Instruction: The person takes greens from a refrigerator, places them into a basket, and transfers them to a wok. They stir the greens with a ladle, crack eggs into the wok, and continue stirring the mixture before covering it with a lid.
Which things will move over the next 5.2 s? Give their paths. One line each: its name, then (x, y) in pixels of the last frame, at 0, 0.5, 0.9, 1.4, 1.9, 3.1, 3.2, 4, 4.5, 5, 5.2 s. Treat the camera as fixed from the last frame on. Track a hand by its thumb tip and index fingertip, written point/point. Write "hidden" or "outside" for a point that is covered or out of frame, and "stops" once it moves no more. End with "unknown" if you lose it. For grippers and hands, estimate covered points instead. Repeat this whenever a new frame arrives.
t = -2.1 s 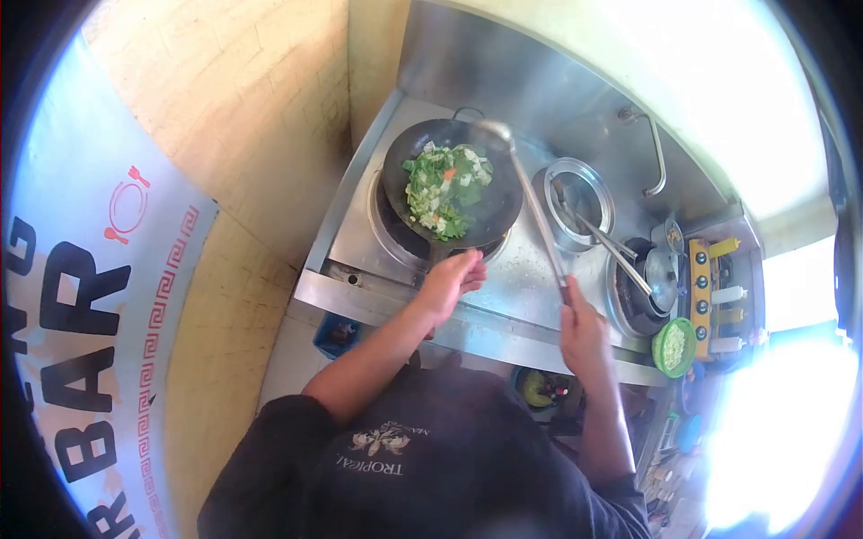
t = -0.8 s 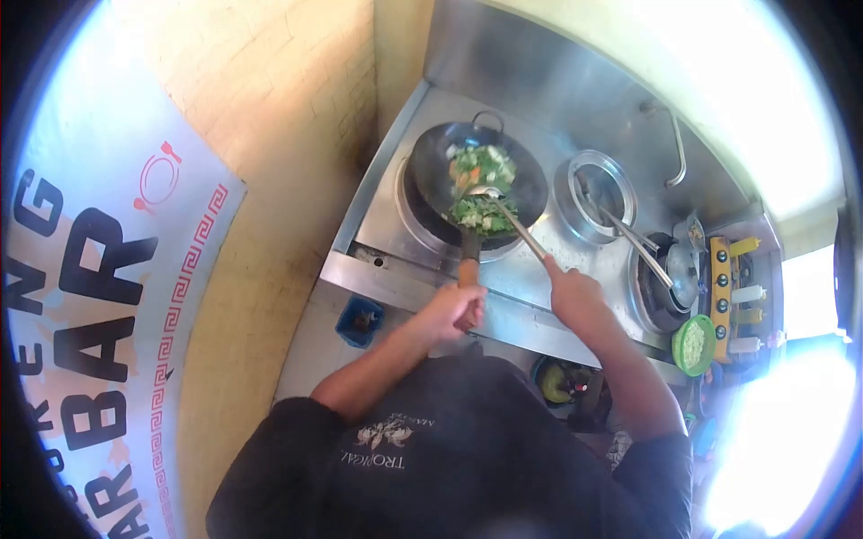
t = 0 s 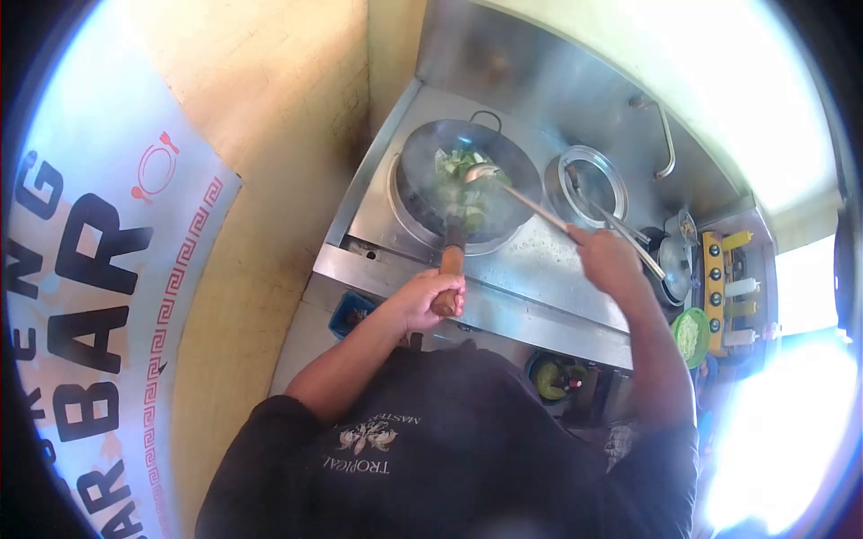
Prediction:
black wok with wooden handle containing greens: (469, 181) (469, 164) stops
long steel ladle with wooden grip: (529, 203) (515, 204) (486, 192) (523, 210) (491, 223) (516, 209) (504, 226) (540, 228) (501, 168) (537, 205) (532, 242)
left hand: (460, 278)/(461, 276) (455, 275)/(457, 269) (457, 269)/(456, 270) (478, 272)/(474, 276) (466, 276)/(463, 273) (469, 279)/(468, 274) (469, 277)/(468, 274) (486, 275)/(482, 277) (474, 277)/(471, 276) (489, 279)/(486, 281) (485, 276)/(481, 277)
right hand: (586, 252)/(576, 231) (551, 257)/(544, 238) (520, 235)/(515, 212) (580, 266)/(572, 242) (532, 273)/(526, 250) (571, 262)/(565, 244) (564, 271)/(555, 254) (598, 281)/(590, 261) (523, 223)/(524, 202) (592, 262)/(584, 237) (594, 295)/(583, 275)

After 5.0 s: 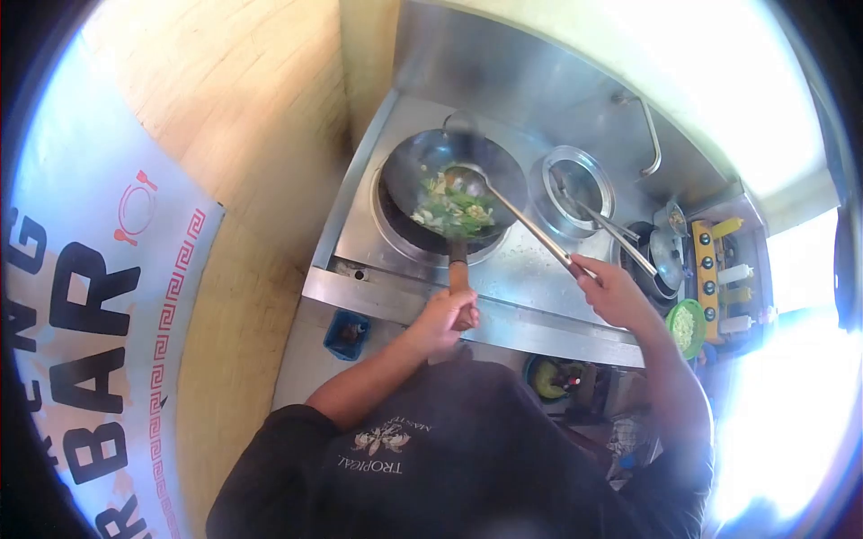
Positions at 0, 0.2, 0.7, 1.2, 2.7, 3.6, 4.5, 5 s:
black wok with wooden handle containing greens: (453, 186) (453, 179) (455, 174) (459, 182) (452, 173) (452, 173) (466, 211) (453, 179)
long steel ladle with wooden grip: (522, 220) (519, 258) (473, 177) (500, 237) (521, 200) (500, 199) (516, 235) (518, 215)
left hand: (478, 296)/(476, 297) (474, 293)/(470, 294) (455, 290)/(453, 290) (474, 296)/(471, 296) (462, 237)/(465, 236) (467, 273)/(462, 264) (481, 333)/(477, 333) (458, 291)/(456, 288)
right hand: (581, 274)/(572, 249) (585, 308)/(573, 288) (506, 227)/(503, 208) (560, 289)/(549, 267) (562, 289)/(562, 257) (531, 246)/(528, 230) (586, 281)/(568, 257) (563, 257)/(553, 238)

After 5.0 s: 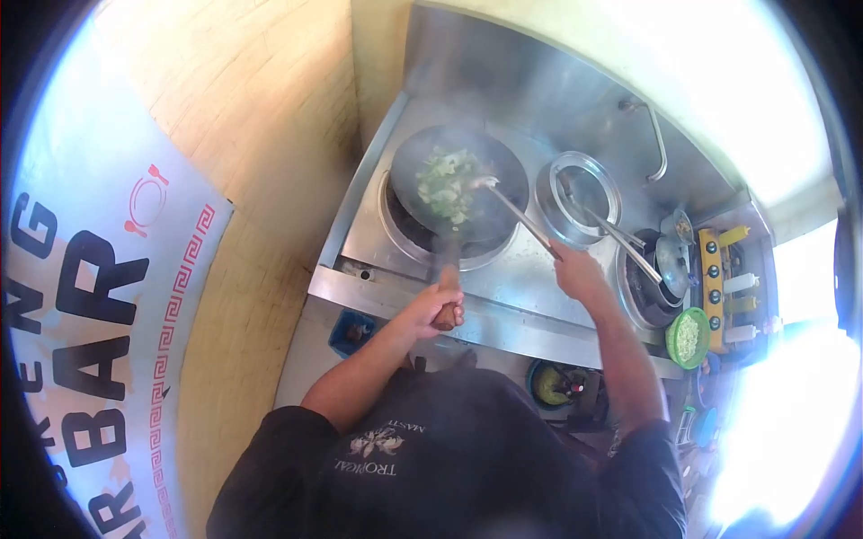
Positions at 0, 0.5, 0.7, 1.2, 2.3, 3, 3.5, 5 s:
long steel ladle with wooden grip: (522, 218) (500, 211) (507, 224) (494, 199) (478, 187) (534, 227) (500, 219) (509, 226)
right hand: (566, 260)/(556, 242) (541, 255)/(535, 238) (547, 269)/(540, 247) (526, 247)/(519, 229) (499, 234)/(498, 212) (581, 271)/(569, 250) (540, 263)/(535, 247) (546, 282)/(541, 263)

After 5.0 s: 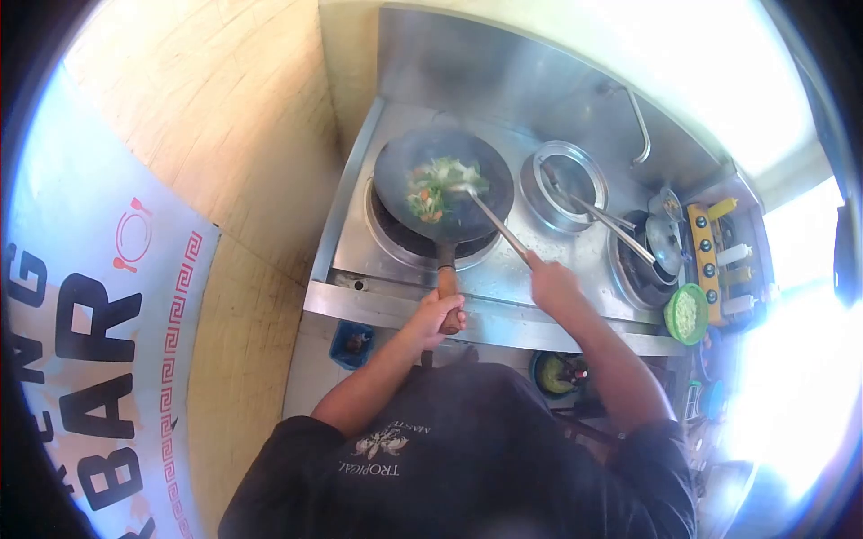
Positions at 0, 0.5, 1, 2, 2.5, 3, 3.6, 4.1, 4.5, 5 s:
long steel ladle with wooden grip: (499, 224) (487, 191) (501, 229) (477, 190) (496, 218) (559, 229) (508, 249) (550, 223) (522, 219) (518, 233)
left hand: (461, 295)/(459, 292) (464, 292)/(461, 290) (471, 301)/(469, 299) (432, 340)/(438, 349) (434, 309)/(445, 312) (484, 295)/(480, 298) (464, 296)/(460, 293) stops
right hand: (540, 276)/(534, 257) (524, 243)/(521, 228) (562, 279)/(549, 261) (527, 241)/(515, 219) (531, 257)/(519, 235) (612, 261)/(593, 241) (552, 297)/(546, 279) (568, 297)/(567, 274) (530, 261)/(522, 248) (535, 282)/(527, 261)

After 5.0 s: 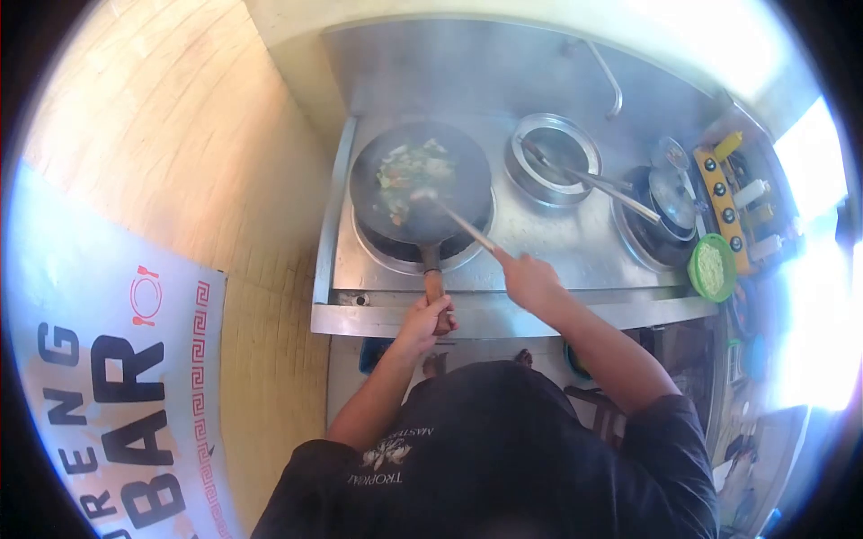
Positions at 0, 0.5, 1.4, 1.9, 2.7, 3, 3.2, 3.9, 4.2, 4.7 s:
long steel ladle with wooden grip: (465, 226) (472, 196) (452, 196) (463, 211) (457, 203) (490, 210) (474, 233) stops
left hand: (446, 293)/(446, 297) (447, 292)/(448, 296) (445, 295)/(448, 297) (447, 294)/(448, 297) (443, 299)/(443, 295) (436, 287)/(423, 268) (449, 287)/(436, 267) unknown
right hand: (511, 270)/(501, 249) (515, 237)/(504, 217) (486, 230)/(478, 214) (513, 253)/(505, 234) (503, 253)/(498, 233) (537, 276)/(536, 255) (523, 285)/(516, 267) (697, 317)/(695, 317) (741, 343)/(743, 345) (742, 294)/(746, 284)

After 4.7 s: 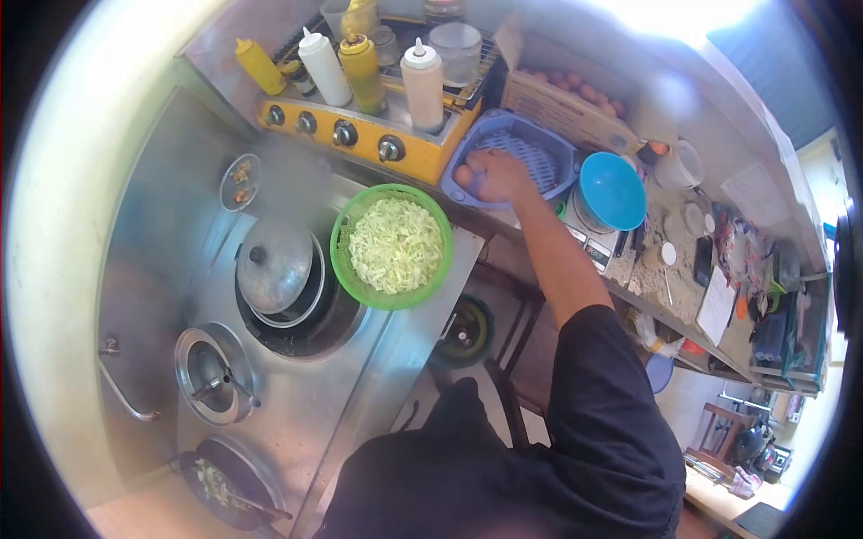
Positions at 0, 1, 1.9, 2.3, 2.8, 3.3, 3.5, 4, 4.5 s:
brown egg: (476, 160) (573, 203) (367, 367) (376, 366) (224, 529) (221, 520) (213, 523) (206, 535) (204, 535)
right hand: (484, 179)/(475, 157) (578, 198)/(564, 192) (366, 382)/(355, 373) (365, 378)/(354, 367) (223, 536)/(216, 526) (220, 527)/(215, 520) (214, 532)/(207, 523) (207, 538)/(202, 537) (206, 538)/outside

